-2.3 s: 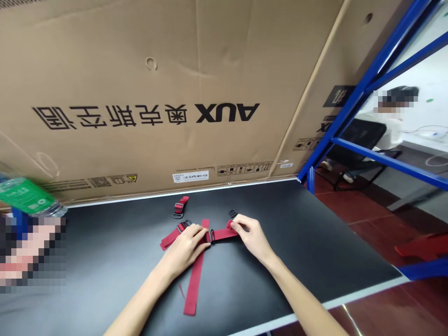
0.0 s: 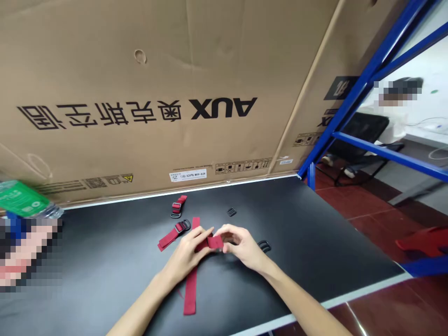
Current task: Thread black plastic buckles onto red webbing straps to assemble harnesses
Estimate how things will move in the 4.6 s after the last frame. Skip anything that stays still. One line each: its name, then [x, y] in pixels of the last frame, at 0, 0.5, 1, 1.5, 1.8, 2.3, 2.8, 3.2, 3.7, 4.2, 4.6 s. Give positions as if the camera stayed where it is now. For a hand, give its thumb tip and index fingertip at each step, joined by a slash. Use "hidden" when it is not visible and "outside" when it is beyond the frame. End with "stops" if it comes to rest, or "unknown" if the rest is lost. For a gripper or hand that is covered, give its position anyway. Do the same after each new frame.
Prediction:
black slider buckle: hidden [211, 237] [205, 230] [207, 237] [208, 240] [211, 241] [213, 243] [213, 243] [213, 239] [210, 242] [218, 234]
left hand: [213, 245]/[218, 230] [209, 238]/[214, 226] [194, 224]/[198, 224] [216, 259]/[215, 242] [210, 247]/[212, 236] [213, 248]/[214, 237] [214, 249]/[217, 240] [215, 249]/[217, 237] [208, 245]/[213, 235] [203, 251]/[208, 241] [197, 234]/[200, 224]
right hand: [216, 248]/[213, 239] [211, 246]/[209, 248] [224, 234]/[226, 249] [219, 230]/[219, 236] [221, 224]/[221, 235] [214, 237]/[220, 247] [212, 241]/[216, 250] [210, 240]/[213, 247] [211, 238]/[214, 240] [210, 252]/[208, 242] [215, 243]/[215, 233]

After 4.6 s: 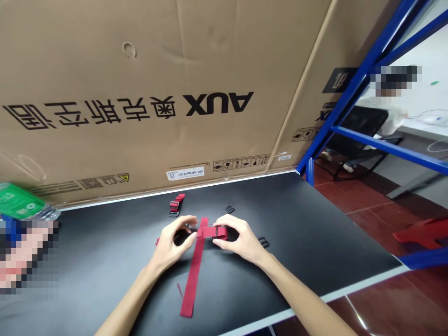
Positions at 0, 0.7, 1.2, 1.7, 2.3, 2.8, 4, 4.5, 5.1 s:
red webbing strap: [211, 232] [213, 237] [207, 240] [194, 245] [196, 253] [198, 253] [225, 209] stops
red webbing strap: [195, 268] [195, 268] [195, 268] [195, 268] [195, 268] [204, 280] [226, 247] [226, 240] [226, 243]
black slider buckle: [216, 231] [218, 237] [217, 237] [200, 247] [238, 213] stops
black slider buckle: [230, 209] [230, 209] [230, 209] [230, 209] [204, 231] hidden [188, 225] [194, 231] [210, 241]
pair of black oval rings: [225, 232] [229, 238] [217, 244] [205, 250] [206, 261] [214, 261] [244, 216] stops
red strap with black buckles: [171, 233] [171, 233] [176, 225] [156, 229] stops
left hand: [195, 233]/[197, 223] [200, 240]/[208, 241] [203, 244]/[197, 241] [197, 241]/[199, 243] [199, 233]/[205, 224] [199, 229]/[205, 228] [189, 227]/[191, 221] [195, 237]/[201, 219] [211, 246]/[214, 229]
right hand: [213, 241]/[213, 231] [210, 246]/[208, 241] [214, 246]/[209, 239] [237, 209]/[229, 210] [217, 230]/[211, 234] [200, 272]/[200, 260] [211, 244]/[211, 247] [216, 231]/[212, 234] [210, 236]/[206, 240]

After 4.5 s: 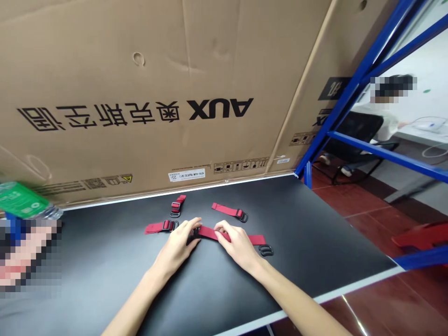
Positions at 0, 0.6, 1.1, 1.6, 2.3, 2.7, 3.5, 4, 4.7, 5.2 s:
red webbing strap: [227, 238] [227, 240] [218, 237] [218, 243] [218, 239] [207, 225] [193, 251] [188, 261] [185, 274] [187, 273]
black slider buckle: [195, 231] [211, 241] [212, 231] [209, 235] [209, 234] [198, 220] [185, 243] [176, 260] hidden hidden
pair of black oval rings: [265, 250] [265, 250] [265, 250] [265, 250] [265, 250] [265, 250] [263, 254] [218, 252] [208, 258] [212, 258]
left hand: [196, 237]/[202, 219] [212, 246]/[215, 229] [196, 224]/[198, 225] [202, 237]/[211, 223] [204, 235]/[206, 240] [176, 215]/[180, 222] [218, 250]/[219, 249] [217, 252]/[225, 250] [213, 247]/[210, 253] [215, 248]/[211, 253]
right hand: [216, 232]/[213, 234] [211, 236]/[207, 240] [211, 230]/[215, 233] [210, 233]/[211, 235] [209, 231]/[216, 236] [214, 232]/[214, 232] [259, 255]/[255, 249] [229, 242]/[228, 251] [217, 251]/[220, 248] [221, 247]/[225, 243]

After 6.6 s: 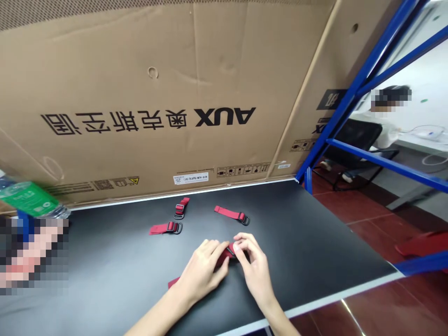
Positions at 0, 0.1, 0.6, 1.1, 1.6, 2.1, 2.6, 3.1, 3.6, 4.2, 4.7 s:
red webbing strap: [218, 261] [219, 261] [218, 245] [221, 253] [219, 238] [224, 235] [221, 237] [213, 237] [219, 227] [212, 236] [217, 238]
black slider buckle: hidden hidden hidden [217, 251] [214, 238] [215, 239] [218, 242] [213, 238] [208, 236] [214, 237] [216, 239]
pair of black oval rings: [230, 252] [230, 252] [215, 247] [225, 252] hidden hidden hidden hidden hidden hidden hidden
left hand: [227, 259]/[233, 247] [231, 264]/[232, 248] [221, 253]/[220, 228] [219, 257]/[220, 249] [215, 244]/[217, 237] [216, 243]/[218, 236] [220, 247]/[221, 238] [215, 243]/[217, 234] [210, 238]/[212, 232] [215, 241]/[216, 233] [217, 243]/[223, 228]
right hand: [233, 244]/[235, 257] [234, 245]/[236, 259] [235, 230]/[235, 238] [250, 242]/[244, 239] [218, 232]/[221, 238] [220, 238]/[223, 243] [220, 240]/[220, 243] [216, 238]/[217, 244] [228, 218]/[231, 224] [214, 234]/[217, 238] [214, 235]/[218, 241]

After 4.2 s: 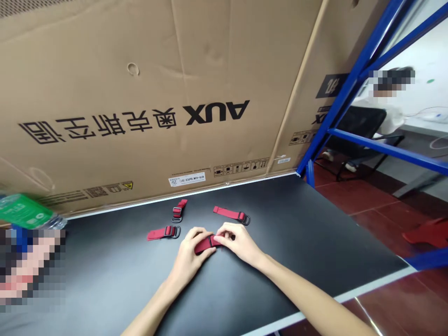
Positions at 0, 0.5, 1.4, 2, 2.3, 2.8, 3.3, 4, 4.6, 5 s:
red webbing strap: [227, 213] [227, 213] [227, 213] [227, 213] [228, 213] [223, 233] [214, 244] [218, 236] [214, 239] [223, 239]
red webbing strap: [206, 244] [212, 246] [210, 238] [214, 231] [207, 231] stops
black slider buckle: [212, 241] [216, 242] [215, 235] [223, 228] [212, 229] stops
pair of black oval rings: [246, 219] [246, 219] [246, 219] hidden hidden hidden [219, 241] [227, 240] [232, 239] [232, 239]
pair of black oval rings: hidden hidden [228, 240] [224, 230] [223, 228] hidden hidden hidden hidden hidden
left hand: [213, 245]/[214, 236] [216, 248]/[221, 231] [212, 243]/[213, 237] [188, 226]/[189, 217] [184, 226]/[187, 210] [223, 254]/[225, 239] [216, 247]/[216, 233] [205, 243]/[204, 240] [206, 243]/[209, 231] [209, 244]/[213, 239]
right hand: [213, 238]/[216, 241] [211, 239]/[217, 245] [213, 249]/[208, 239] [220, 238]/[217, 226] [235, 219]/[233, 212] [225, 225]/[219, 232] [214, 243]/[215, 237] [232, 218]/[237, 222] [228, 228]/[229, 236] [210, 252]/[206, 240]

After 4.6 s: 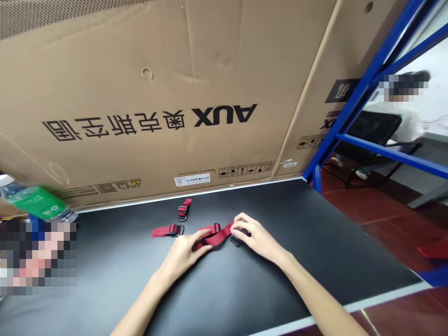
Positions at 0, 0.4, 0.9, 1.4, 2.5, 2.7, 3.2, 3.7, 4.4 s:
red webbing strap: [217, 239] [226, 240] [208, 230] [203, 224] [229, 236] [221, 228] [236, 219] [223, 226] [223, 232]
red webbing strap: [209, 231] [209, 231] [209, 231] [209, 231] [209, 231] [209, 231] [184, 233] [190, 227] [190, 227]
black slider buckle: hidden hidden hidden [299, 233] hidden hidden hidden [197, 256] [201, 235]
black slider buckle: [217, 228] [217, 228] [217, 228] [217, 228] [217, 228] [217, 228] [193, 226] [196, 222] [196, 222]
pair of black oval rings: [235, 241] [235, 241] [235, 241] [235, 241] [225, 269] [223, 275] [217, 262] stops
left hand: [209, 243]/[213, 231] [212, 243]/[216, 239] [189, 222]/[189, 224] [197, 238]/[205, 236] [233, 271]/[232, 270] [225, 259]/[222, 263] [218, 246]/[215, 236] [199, 258]/[198, 255] [203, 238]/[206, 229]
right hand: [232, 229]/[232, 237] [212, 252]/[210, 240] [227, 232]/[222, 230] [234, 220]/[234, 229] [237, 234]/[241, 242] [225, 222]/[223, 228] [238, 212]/[240, 218] [227, 224]/[223, 224] [229, 223]/[215, 228]

